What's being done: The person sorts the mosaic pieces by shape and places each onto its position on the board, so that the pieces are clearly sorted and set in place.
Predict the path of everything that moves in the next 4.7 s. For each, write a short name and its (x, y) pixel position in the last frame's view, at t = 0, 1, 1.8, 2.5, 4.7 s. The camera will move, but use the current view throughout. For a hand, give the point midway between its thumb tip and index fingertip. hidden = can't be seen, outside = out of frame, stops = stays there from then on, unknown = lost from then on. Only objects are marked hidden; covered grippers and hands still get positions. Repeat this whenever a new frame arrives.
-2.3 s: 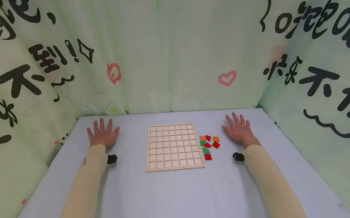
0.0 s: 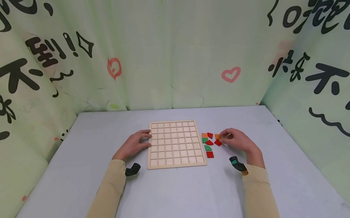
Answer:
red square tile: (218, 143) (219, 142) (217, 135) (196, 131) (169, 133)
right hand: (223, 138) (222, 142) (219, 135) (198, 131) (172, 133)

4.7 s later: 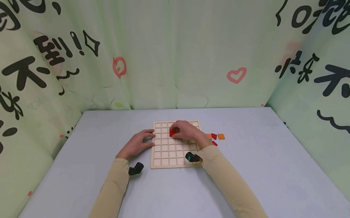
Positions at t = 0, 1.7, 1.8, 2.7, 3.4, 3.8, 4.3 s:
right hand: (175, 133) (175, 134) (175, 134) (183, 131) (208, 133) (223, 135) (224, 135)

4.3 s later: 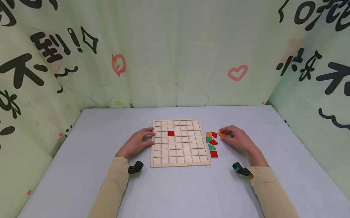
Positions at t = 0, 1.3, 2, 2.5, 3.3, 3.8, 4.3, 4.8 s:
yellow-orange square tile: (222, 134) (222, 137) (220, 131) (205, 129) (187, 131) (179, 133) stops
right hand: (224, 134) (224, 137) (222, 131) (207, 129) (189, 132) (182, 133) stops

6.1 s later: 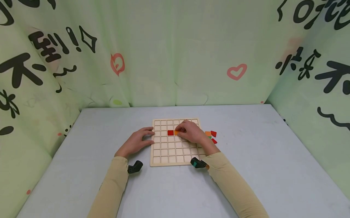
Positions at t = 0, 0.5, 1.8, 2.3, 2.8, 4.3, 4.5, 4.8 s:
right hand: (181, 131) (181, 131) (181, 131) (182, 131) (182, 131) (220, 133) (217, 132) (213, 133)

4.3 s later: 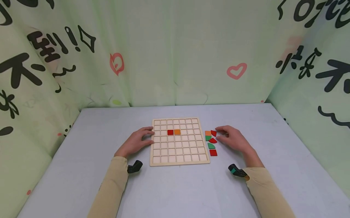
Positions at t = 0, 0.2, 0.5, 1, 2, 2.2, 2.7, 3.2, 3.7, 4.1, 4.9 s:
orange square tile: (208, 133) (208, 133) (208, 133) (211, 131) (210, 131) (211, 131) (209, 126) (196, 127) (188, 130) (186, 132) (184, 132)
right hand: (220, 133) (217, 132) (213, 133) (215, 130) (214, 130) (214, 130) (213, 126) (199, 127) (192, 130) (190, 131) (188, 131)

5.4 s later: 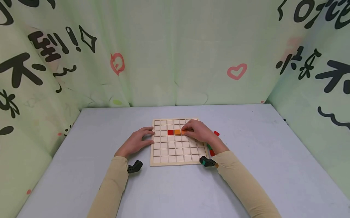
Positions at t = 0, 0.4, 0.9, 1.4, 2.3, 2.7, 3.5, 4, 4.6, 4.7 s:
red square tile: (212, 153) (212, 153) (212, 153) (212, 153) (212, 153) (212, 153) (212, 153) (215, 154) (221, 152) (221, 152)
right hand: (188, 131) (188, 131) (188, 130) (194, 128) (214, 130) (225, 137) (220, 152) (221, 153) stops

